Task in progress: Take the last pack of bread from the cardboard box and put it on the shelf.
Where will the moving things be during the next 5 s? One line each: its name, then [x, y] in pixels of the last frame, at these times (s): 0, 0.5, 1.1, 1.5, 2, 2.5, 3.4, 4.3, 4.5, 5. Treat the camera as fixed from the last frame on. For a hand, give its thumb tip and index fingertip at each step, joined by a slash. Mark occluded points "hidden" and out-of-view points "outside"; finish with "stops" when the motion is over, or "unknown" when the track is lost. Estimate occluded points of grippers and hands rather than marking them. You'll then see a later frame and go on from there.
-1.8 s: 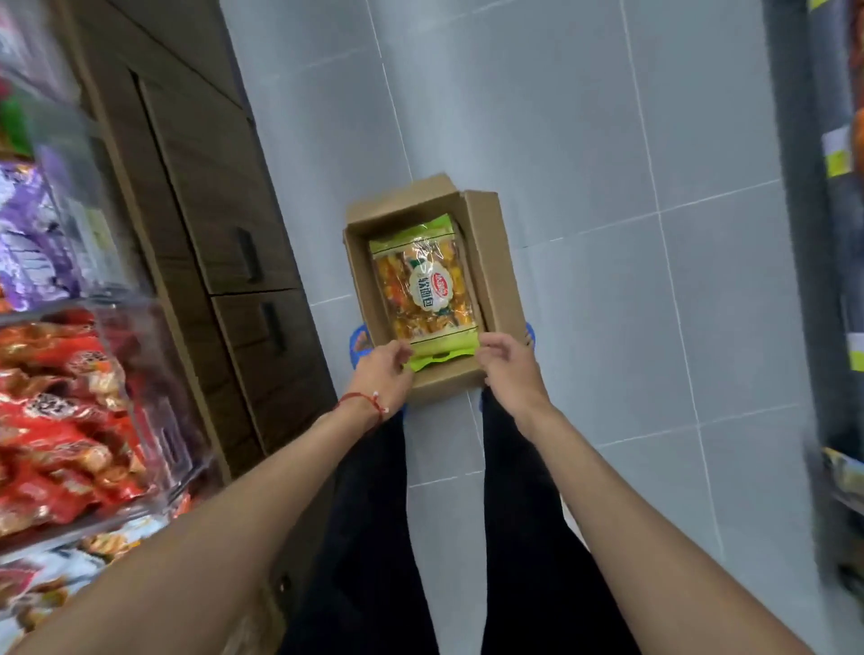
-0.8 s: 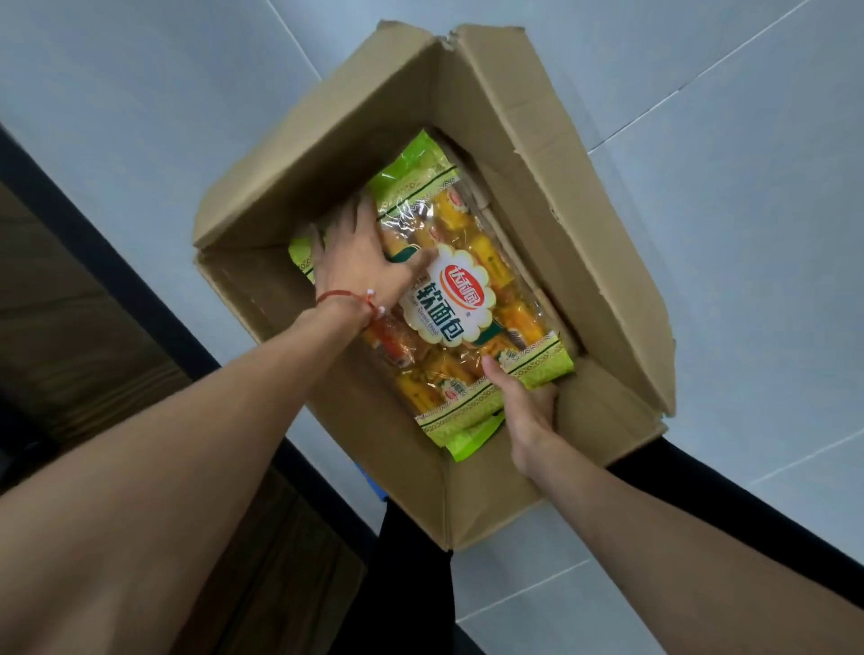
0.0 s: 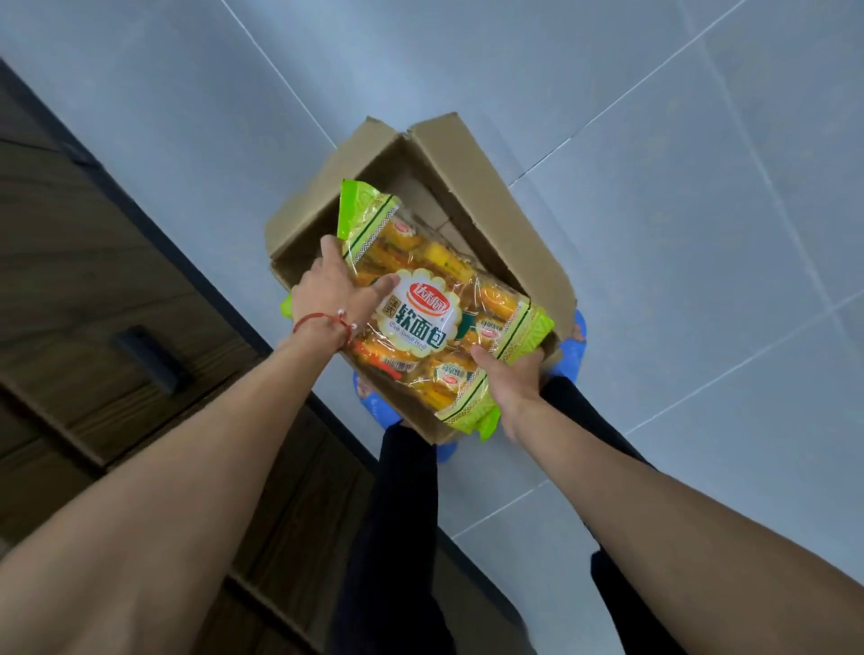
large green-edged bread pack: [416, 311] [635, 356] hidden hidden hidden hidden hidden hidden hidden hidden
left hand: [401, 274]/[349, 255] [592, 315]/[410, 253] unknown
right hand: [471, 348]/[517, 348] [759, 388]/[812, 330] unknown

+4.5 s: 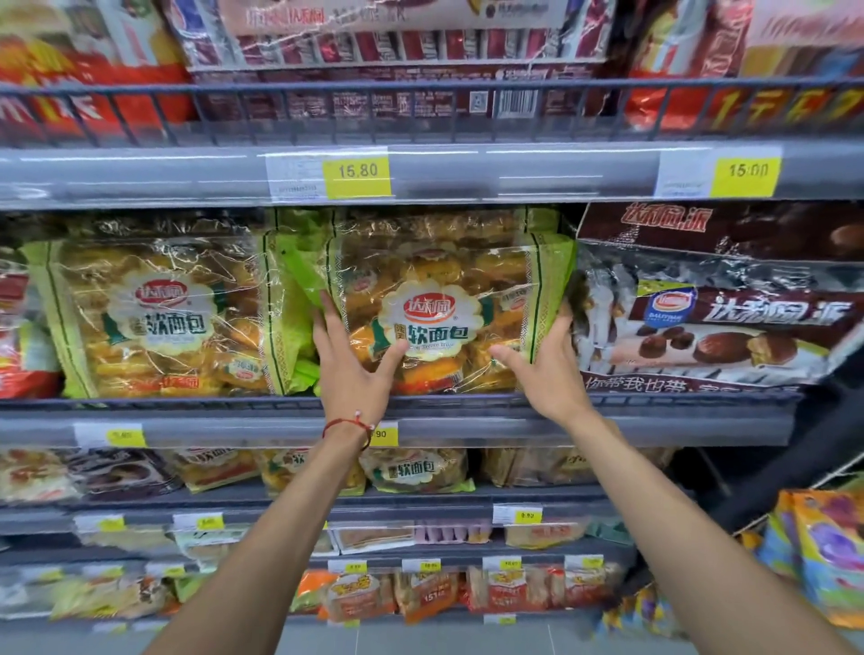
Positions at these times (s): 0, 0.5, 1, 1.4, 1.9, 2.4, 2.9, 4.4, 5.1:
large green-edged bread pack: [165, 317] [165, 317] [165, 317] [165, 317] [165, 317] [165, 317] [165, 317] [185, 310] [199, 315]
left hand: [410, 336]/[323, 294] [425, 366]/[330, 304] [393, 321]/[314, 277] [330, 291]/[325, 226] [321, 282]/[322, 250] [365, 302]/[336, 280] [414, 335]/[368, 284] [94, 291]/[27, 243] [80, 278]/[50, 239]
right hand: [487, 343]/[558, 296] [486, 376]/[563, 306] [500, 318]/[554, 304] [547, 266]/[585, 219] [560, 280]/[545, 242] [539, 299]/[558, 246] [479, 349]/[520, 290] [219, 298]/[263, 245] [226, 294]/[255, 229]

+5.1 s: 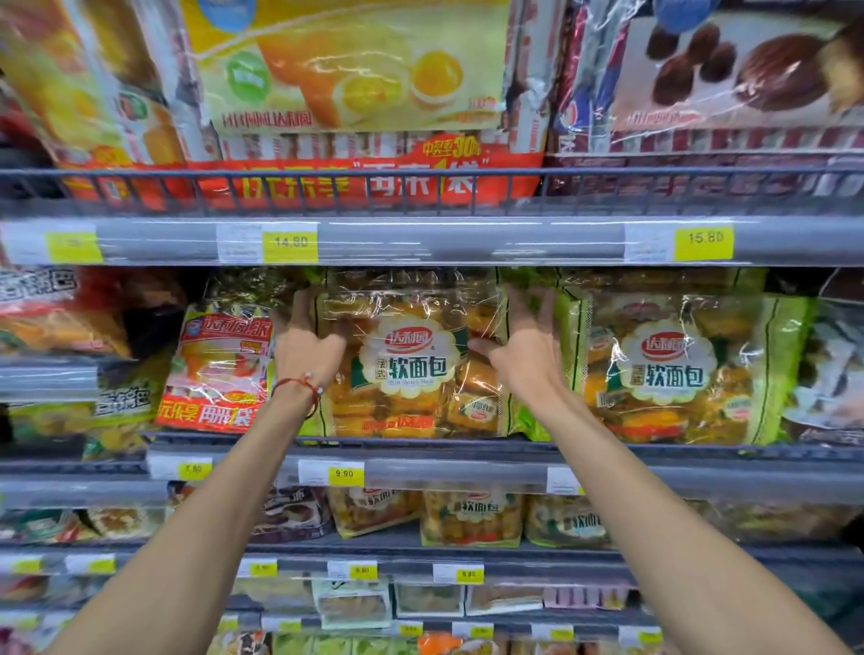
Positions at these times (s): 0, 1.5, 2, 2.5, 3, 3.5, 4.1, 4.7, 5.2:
large green-edged bread pack: [412, 359] [414, 358] [407, 355] [389, 367] stops
small yellow bread pack: [471, 517] [471, 517] [471, 517] [471, 517] [471, 517] [471, 517] [473, 500] [473, 495] [471, 492]
left hand: [342, 323]/[319, 289] [383, 416]/[327, 347] [396, 406]/[339, 335] [391, 417]/[347, 364] [421, 576]/[428, 554] [443, 529]/[432, 516] [434, 485]/[430, 491] [450, 525]/[429, 523] [433, 518]/[422, 525]
right hand: [474, 341]/[502, 283] [490, 422]/[520, 345] [447, 402]/[482, 333] [466, 424]/[485, 369] [523, 576]/[506, 565] [522, 536]/[520, 513] [515, 479]/[518, 475] [517, 539]/[526, 516] [523, 526]/[522, 519]

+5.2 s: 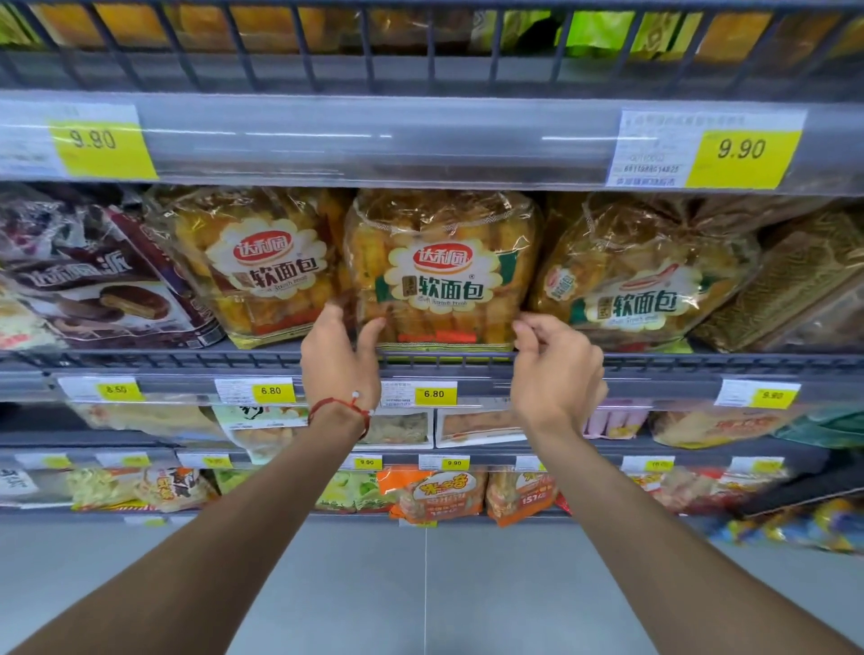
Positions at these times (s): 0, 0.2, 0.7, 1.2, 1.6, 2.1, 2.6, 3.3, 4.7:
small yellow bread pack: [440, 273] [435, 273] [439, 269] [412, 275] stops
small brownish bread pack: [637, 277] [637, 277] [637, 277] [637, 277] [637, 277] [656, 280] [666, 279] [681, 281] [652, 273]
left hand: [375, 311]/[357, 323] [384, 320]/[353, 312] [420, 313]/[341, 242] [431, 328]/[347, 264] [596, 290]/[549, 269] [596, 258]/[580, 273] [622, 265]/[575, 249] [642, 251]/[623, 212] [626, 282]/[551, 241]
right hand: [523, 321]/[522, 314] [520, 331]/[520, 320] [472, 325]/[521, 270] [508, 345]/[514, 302] [717, 310]/[734, 289] [745, 260]/[735, 262] [751, 260]/[753, 236] [744, 219]/[721, 204] [710, 286]/[724, 262]

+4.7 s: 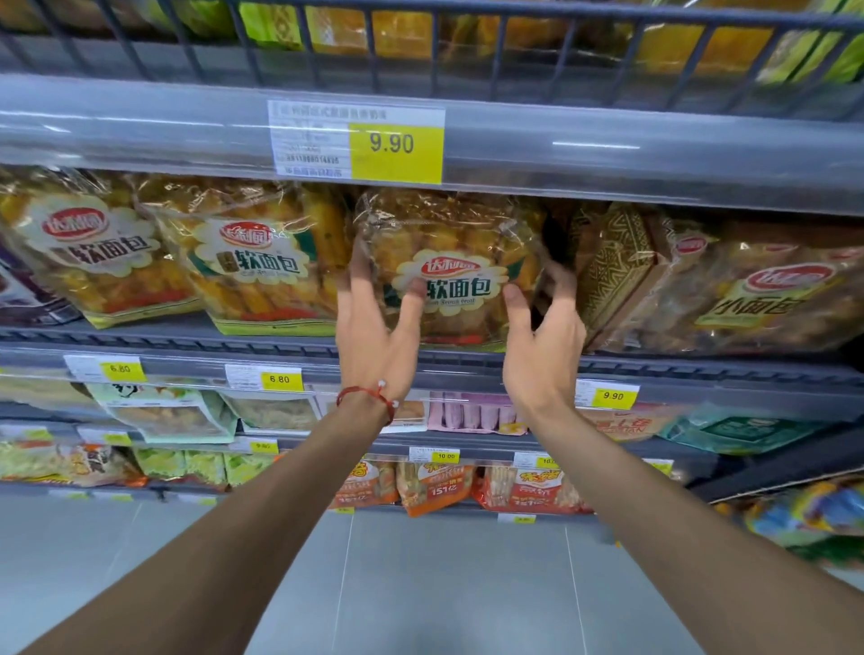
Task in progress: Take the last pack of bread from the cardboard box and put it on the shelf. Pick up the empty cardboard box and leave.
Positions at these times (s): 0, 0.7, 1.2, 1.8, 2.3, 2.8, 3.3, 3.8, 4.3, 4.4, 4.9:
small brownish bread pack: [450, 267] [456, 273] [467, 282] [467, 282] hidden hidden hidden hidden hidden hidden hidden
left hand: [421, 275]/[356, 232] [417, 286]/[365, 234] [369, 401]/[339, 338] unknown
right hand: [519, 283]/[544, 261] [509, 303]/[548, 273] [491, 387]/[495, 354] unknown

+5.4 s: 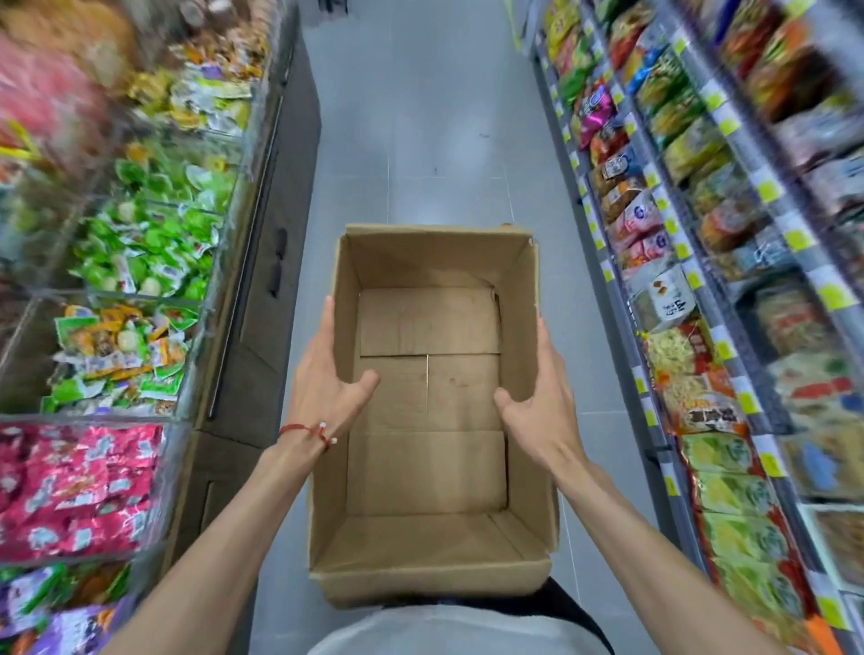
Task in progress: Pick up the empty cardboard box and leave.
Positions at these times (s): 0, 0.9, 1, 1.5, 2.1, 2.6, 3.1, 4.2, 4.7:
open cardboard box: [431, 409] [421, 121] [418, 96] [407, 3] outside outside outside outside [254, 58]
left hand: [374, 371]/[328, 292] [384, 29]/outside [381, 1]/outside outside outside outside outside outside [229, 24]/[207, 21]
right hand: [498, 394]/[546, 314] [457, 39]/outside [451, 12]/outside outside outside outside outside outside [245, 9]/[228, 1]

